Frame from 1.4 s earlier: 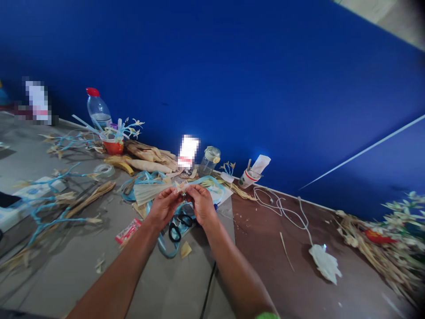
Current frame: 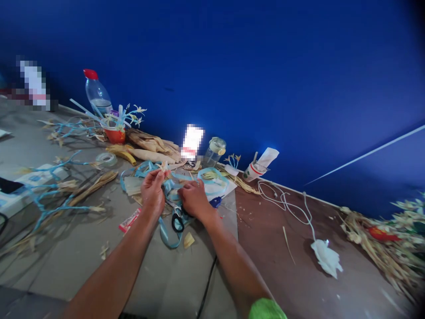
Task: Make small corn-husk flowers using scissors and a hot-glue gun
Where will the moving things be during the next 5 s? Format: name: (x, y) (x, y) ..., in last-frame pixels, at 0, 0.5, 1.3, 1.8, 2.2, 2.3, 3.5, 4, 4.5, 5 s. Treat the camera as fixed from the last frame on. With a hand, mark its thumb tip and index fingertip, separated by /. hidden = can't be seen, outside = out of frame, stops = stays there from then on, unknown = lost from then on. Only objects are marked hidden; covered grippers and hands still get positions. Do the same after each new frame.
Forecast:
small corn-husk flower: (165, 167) (172, 171) (175, 172) (175, 172) (171, 170) (171, 169) (181, 178) hidden hidden hidden
flat pale corn-husk piece: hidden hidden (194, 180) (193, 178) (197, 172) (198, 172) (192, 173) stops
left hand: (164, 171)/(161, 172) (171, 174)/(169, 175) (174, 175)/(171, 176) (174, 176)/(172, 176) (170, 174)/(168, 174) (171, 174)/(169, 174) (183, 182)/(181, 181) stops
right hand: (181, 195)/(178, 196) (185, 195)/(184, 194) (184, 195)/(180, 197) (187, 193)/(186, 193) (202, 176)/(203, 177) (204, 174)/(206, 175) (187, 182)/(190, 180) (187, 182)/(188, 184) stops

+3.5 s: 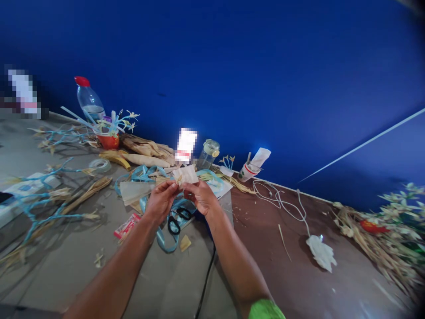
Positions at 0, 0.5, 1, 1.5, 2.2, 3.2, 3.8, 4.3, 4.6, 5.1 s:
small corn-husk flower: (175, 182) hidden hidden hidden hidden hidden (177, 183) (187, 191) (186, 187) (183, 184)
flat pale corn-husk piece: (187, 175) (186, 176) (186, 178) (186, 178) (185, 177) (185, 178) (199, 171) hidden hidden hidden
left hand: (178, 185)/(176, 184) (179, 185)/(176, 185) (178, 186)/(176, 186) (177, 186)/(175, 187) (175, 188)/(173, 188) (174, 188)/(174, 189) (175, 191)/(174, 191) (185, 195)/(184, 196) (181, 190)/(179, 192) (180, 188)/(177, 188)
right hand: (182, 185)/(184, 183) (182, 185)/(182, 187) (182, 185)/(183, 187) (181, 184)/(183, 190) (180, 185)/(180, 188) (180, 184)/(179, 191) (195, 171)/(192, 183) (185, 183)/(189, 186) (192, 178)/(195, 181) (192, 177)/(192, 181)

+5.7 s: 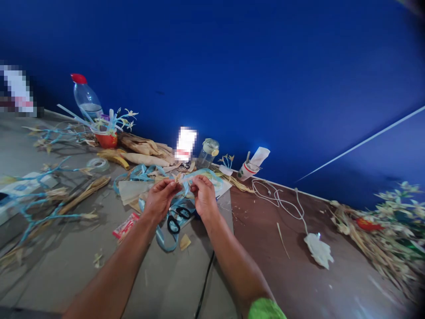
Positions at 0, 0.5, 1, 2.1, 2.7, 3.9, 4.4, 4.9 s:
black-handled scissors: (175, 217) (172, 219) (178, 210) (193, 202) (198, 196) (195, 195) stops
small corn-husk flower: (181, 181) (172, 176) (169, 173) (176, 181) (174, 178) stops
left hand: (177, 182)/(174, 183) (169, 179)/(167, 179) (166, 178)/(164, 178) (172, 186)/(170, 186) (169, 181)/(168, 182) (173, 183)/(172, 182) stops
right hand: (194, 178)/(195, 181) (174, 223)/(177, 214) (182, 217)/(182, 209) (193, 201)/(188, 199) (199, 201)/(194, 197) (193, 200)/(190, 199) stops

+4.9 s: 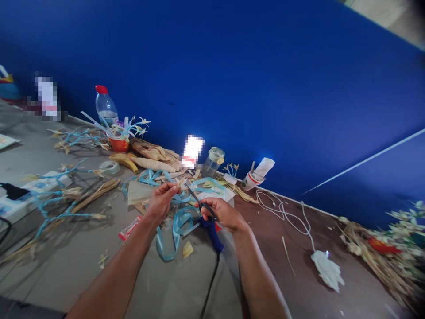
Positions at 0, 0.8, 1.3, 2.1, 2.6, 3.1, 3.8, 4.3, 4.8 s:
black-handled scissors: (199, 202) (208, 196) (200, 183) (204, 183) (184, 199) (178, 197) (177, 198) (179, 200) (176, 198)
small corn-husk flower: (181, 183) (184, 186) (189, 187) (190, 190) (173, 178) stops
left hand: (178, 187)/(177, 187) (179, 188)/(177, 188) (183, 190)/(182, 191) (185, 192)/(183, 192) (169, 182)/(166, 184) stops
right hand: (199, 209)/(195, 208) (204, 202)/(203, 198) (190, 189)/(198, 181) (195, 188)/(200, 182) (179, 203)/(179, 196) (172, 207)/(174, 201) stops

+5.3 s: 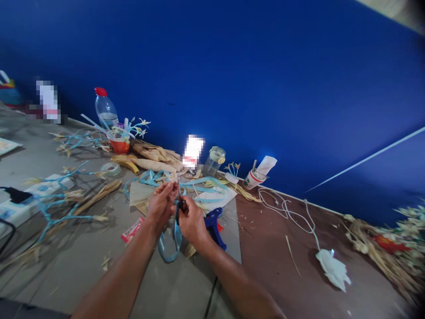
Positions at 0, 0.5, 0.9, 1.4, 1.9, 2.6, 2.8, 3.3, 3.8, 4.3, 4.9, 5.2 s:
black-handled scissors: (179, 198) (183, 198) (208, 185) (212, 185) (212, 185) (212, 186) (212, 185) (212, 186) (212, 184) (208, 183) (202, 188) (197, 195)
small corn-husk flower: (175, 177) (175, 179) (191, 189) (193, 189) (193, 191) (194, 194) (194, 194) (193, 194) (190, 192) (189, 189) (174, 178) (162, 173)
left hand: (175, 182)/(172, 185) (173, 183)/(170, 184) (186, 191)/(184, 191) (187, 192)/(185, 191) (189, 196)/(189, 193) (191, 200)/(194, 191) (192, 202)/(195, 196) (190, 201)/(190, 198) (188, 197)/(186, 195) (186, 193)/(185, 195) (175, 185)/(172, 186) (166, 179)/(162, 180)
right hand: (176, 208)/(176, 200) (176, 205)/(179, 198) (196, 189)/(202, 181) (200, 188)/(206, 181) (199, 189)/(206, 181) (198, 190)/(205, 182) (197, 191)/(203, 182) (197, 191)/(203, 182) (202, 187)/(206, 180) (198, 189)/(202, 180) (196, 192)/(198, 187) (193, 199)/(194, 196)

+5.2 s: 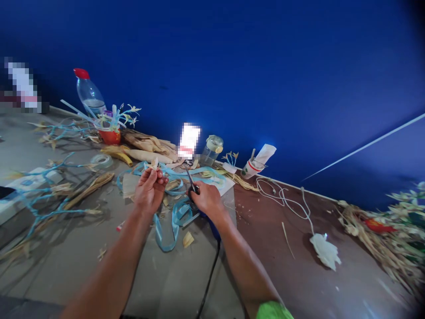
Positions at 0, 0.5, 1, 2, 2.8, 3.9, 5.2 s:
small corn-husk flower: (155, 164) (156, 165) (153, 165) (150, 164) (168, 176) hidden hidden
thin corn-husk strip: hidden hidden hidden (168, 187) (184, 176) (185, 175) (172, 166)
left hand: (160, 170)/(156, 171) (160, 171)/(157, 172) (156, 170)/(153, 171) (155, 169)/(151, 171) (172, 175)/(169, 175) (181, 180)/(177, 180) (166, 173)/(162, 174)
right hand: (190, 190)/(191, 187) (192, 196)/(195, 194) (173, 196)/(173, 196) (173, 194)/(171, 197) (190, 177)/(190, 178) (191, 173)/(189, 178) (194, 184)/(195, 174)

